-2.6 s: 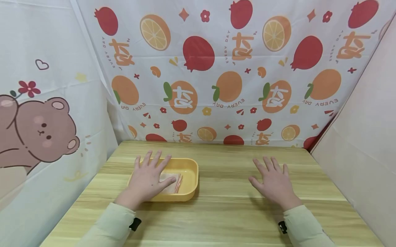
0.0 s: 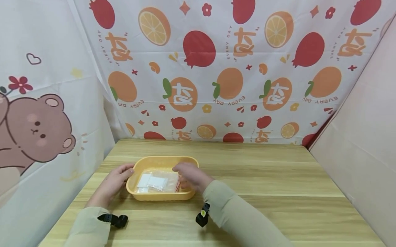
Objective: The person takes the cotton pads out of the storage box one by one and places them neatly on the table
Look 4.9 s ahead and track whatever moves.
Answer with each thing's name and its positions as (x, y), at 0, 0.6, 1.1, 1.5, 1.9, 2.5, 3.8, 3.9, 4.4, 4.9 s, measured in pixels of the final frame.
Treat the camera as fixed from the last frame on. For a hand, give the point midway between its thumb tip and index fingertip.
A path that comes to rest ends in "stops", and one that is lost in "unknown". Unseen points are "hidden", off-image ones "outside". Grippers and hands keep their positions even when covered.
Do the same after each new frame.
small clear zip bag with cotton pad: (164, 183) (164, 183) (157, 181) (156, 182) (157, 180) (169, 174) (218, 178) (219, 180) (215, 187) (216, 186)
right hand: (163, 168) (163, 167) (155, 173) (152, 172) (151, 172) (163, 162) (203, 166) (203, 168) (200, 176) (200, 172)

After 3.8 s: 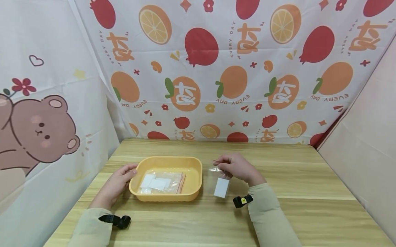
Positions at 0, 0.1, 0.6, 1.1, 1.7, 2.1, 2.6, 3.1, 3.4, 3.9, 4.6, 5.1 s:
small clear zip bag with cotton pad: (220, 182) (220, 184) (217, 191) stops
small clear zip bag with cotton pad: (166, 183) (166, 183) (166, 183) (166, 183) (166, 183) (166, 183) (166, 183) (166, 183) (160, 183) (156, 183) (155, 183) (160, 180)
right hand: (206, 167) (206, 169) (204, 177) (203, 173) (200, 165) (186, 163) (167, 169) (163, 171) (164, 167) (154, 179) (155, 184) (154, 172)

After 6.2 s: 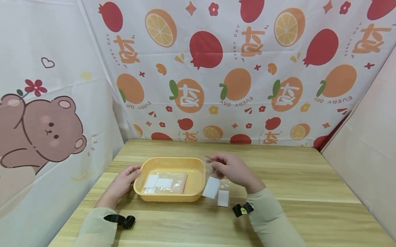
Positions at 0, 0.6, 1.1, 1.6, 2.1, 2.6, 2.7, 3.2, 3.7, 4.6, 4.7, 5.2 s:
small clear zip bag with cotton pad: (212, 178) (238, 188) (242, 192) (242, 193) stops
right hand: (198, 165) (223, 175) (227, 181) (228, 179) (228, 175) (225, 168) (224, 167) (204, 163) (182, 163) (167, 170) (168, 169) (169, 167)

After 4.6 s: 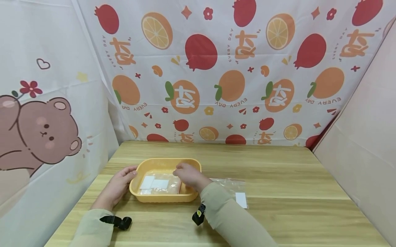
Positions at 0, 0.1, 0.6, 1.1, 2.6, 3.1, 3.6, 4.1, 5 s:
small clear zip bag with cotton pad: (166, 184) (166, 184) (164, 184) (162, 184) (164, 179) (174, 174) (202, 173) (230, 182) (259, 195)
right hand: (163, 170) (164, 169) (165, 167) (161, 174) (155, 171) (164, 159) (189, 158) (216, 166) (240, 182)

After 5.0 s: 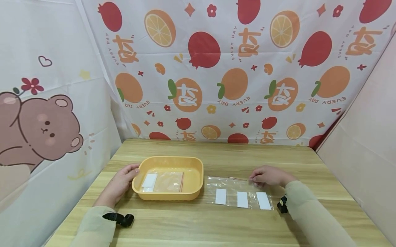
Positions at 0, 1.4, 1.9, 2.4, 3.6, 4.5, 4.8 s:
right hand: (242, 181) (243, 177) (228, 171) (204, 165) (167, 167) (166, 168) (165, 170)

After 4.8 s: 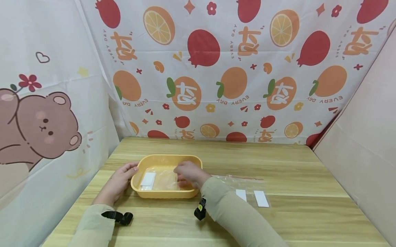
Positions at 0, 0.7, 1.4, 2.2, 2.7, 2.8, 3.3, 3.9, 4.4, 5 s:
larger clear zip bag with cotton pad: (160, 180) (158, 180) (157, 177) (184, 167) (215, 163) (222, 164) (259, 181) (288, 201) stops
right hand: (164, 169) (161, 182) (159, 169) (180, 151) (206, 147) (212, 148) (243, 165) (269, 181) (264, 182) (262, 182)

